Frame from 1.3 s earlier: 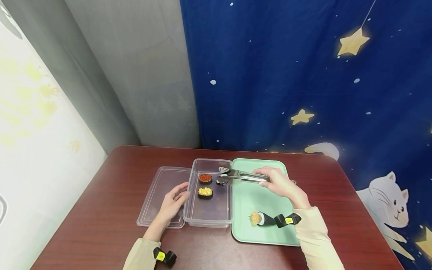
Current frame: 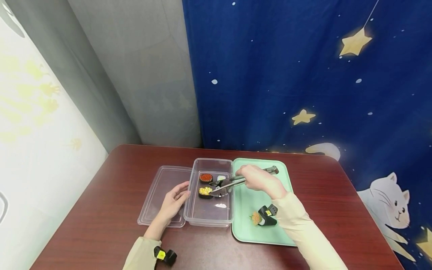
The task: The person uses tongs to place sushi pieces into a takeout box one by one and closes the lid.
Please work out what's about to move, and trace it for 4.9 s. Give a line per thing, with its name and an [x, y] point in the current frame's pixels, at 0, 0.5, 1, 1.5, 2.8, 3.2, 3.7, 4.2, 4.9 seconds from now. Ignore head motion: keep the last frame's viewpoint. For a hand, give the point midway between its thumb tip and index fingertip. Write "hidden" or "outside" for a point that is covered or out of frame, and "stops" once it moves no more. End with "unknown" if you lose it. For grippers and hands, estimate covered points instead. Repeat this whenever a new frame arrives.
metal tongs: [242, 180] [239, 180] [239, 180] [249, 176] [288, 204] [295, 215] [300, 222] [299, 222] [296, 215]
cone-shaped sushi hand roll: [263, 220] [263, 220] [263, 220] [263, 220] [263, 220] [263, 220] [264, 219] [264, 217] [260, 207]
right hand: [240, 180] [240, 181] [240, 182] [246, 176] [284, 206] [292, 217] [296, 223] [297, 224] [293, 216]

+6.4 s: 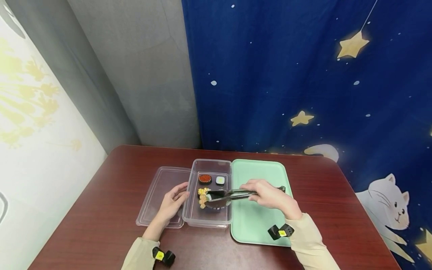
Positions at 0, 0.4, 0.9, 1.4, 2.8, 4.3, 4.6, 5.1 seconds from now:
metal tongs: [244, 194] [240, 196] [236, 197] [236, 198] [286, 189] [319, 204] [320, 206] [316, 212]
cone-shaped sushi hand roll: [211, 197] [209, 203] [208, 208] stops
right hand: [240, 194] [237, 197] [233, 198] [233, 199] [286, 191] [324, 211] [324, 212] [313, 212]

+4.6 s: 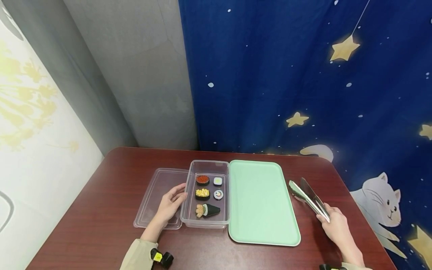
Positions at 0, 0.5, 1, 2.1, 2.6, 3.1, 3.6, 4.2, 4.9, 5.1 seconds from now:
metal tongs: [315, 205] [312, 211] [306, 211] stops
clear plastic lid: [161, 197] [161, 197] [161, 197] [161, 197] [161, 197] [161, 197] [154, 200] [152, 200] [142, 179] [139, 173]
left hand: [182, 190] [182, 190] [182, 189] [143, 192] [139, 193] [138, 196] [126, 201] [125, 202] [112, 186] [110, 183]
right hand: [319, 210] [309, 210] [302, 199] [219, 172] [179, 176] [168, 177] [166, 192] [166, 192] [163, 169] [161, 165]

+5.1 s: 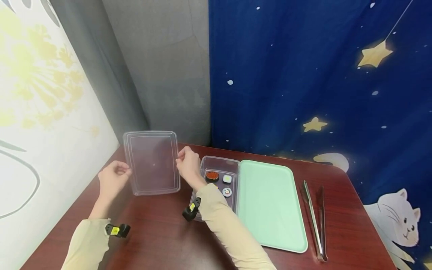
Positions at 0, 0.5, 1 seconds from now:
clear plastic lid: [153, 164] [147, 157] [162, 156]
left hand: [123, 170] [123, 163] [132, 159]
right hand: [174, 158] [175, 154] [185, 149]

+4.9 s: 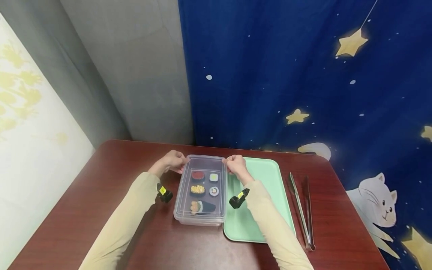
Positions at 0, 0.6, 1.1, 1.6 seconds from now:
left hand: [184, 163] [184, 163] [174, 191] [173, 214]
right hand: [220, 162] [221, 162] [223, 175] [219, 222]

